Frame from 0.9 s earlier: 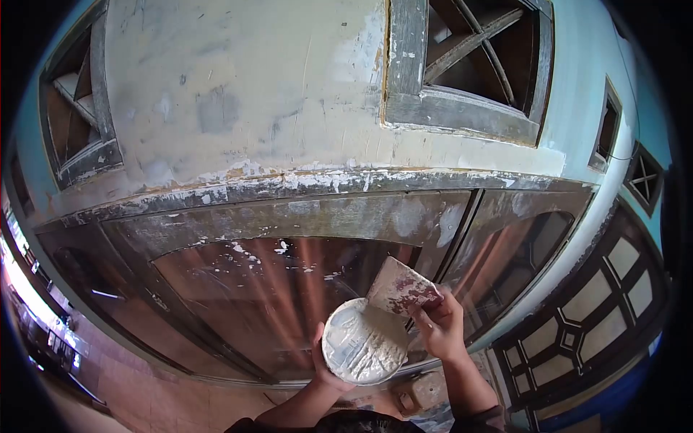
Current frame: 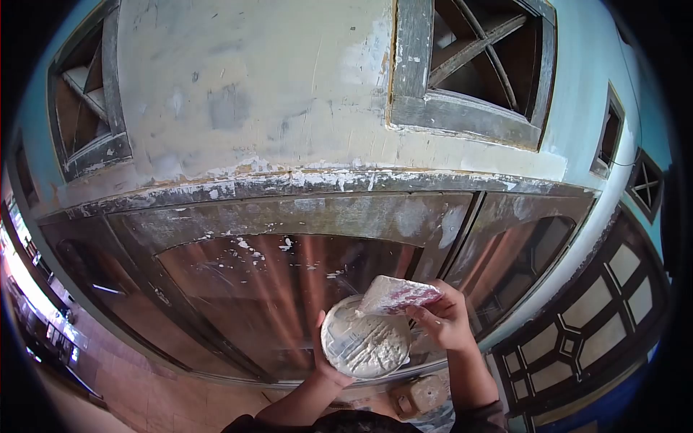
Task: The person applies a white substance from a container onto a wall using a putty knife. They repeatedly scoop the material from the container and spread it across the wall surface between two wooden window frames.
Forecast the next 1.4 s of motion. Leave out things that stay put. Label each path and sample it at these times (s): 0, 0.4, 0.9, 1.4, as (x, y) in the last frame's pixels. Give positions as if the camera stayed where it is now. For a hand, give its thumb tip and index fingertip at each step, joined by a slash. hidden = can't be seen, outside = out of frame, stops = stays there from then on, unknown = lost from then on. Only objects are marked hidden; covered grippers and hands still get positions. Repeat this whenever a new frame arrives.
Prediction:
round container of white putty: (365, 338) (358, 337) (347, 335) (308, 331)
red putty knife: (397, 297) (400, 289) (390, 282) (346, 277)
right hand: (411, 310)/(410, 293) (415, 302)/(415, 289) (401, 299)/(400, 275) (369, 292)/(358, 263)

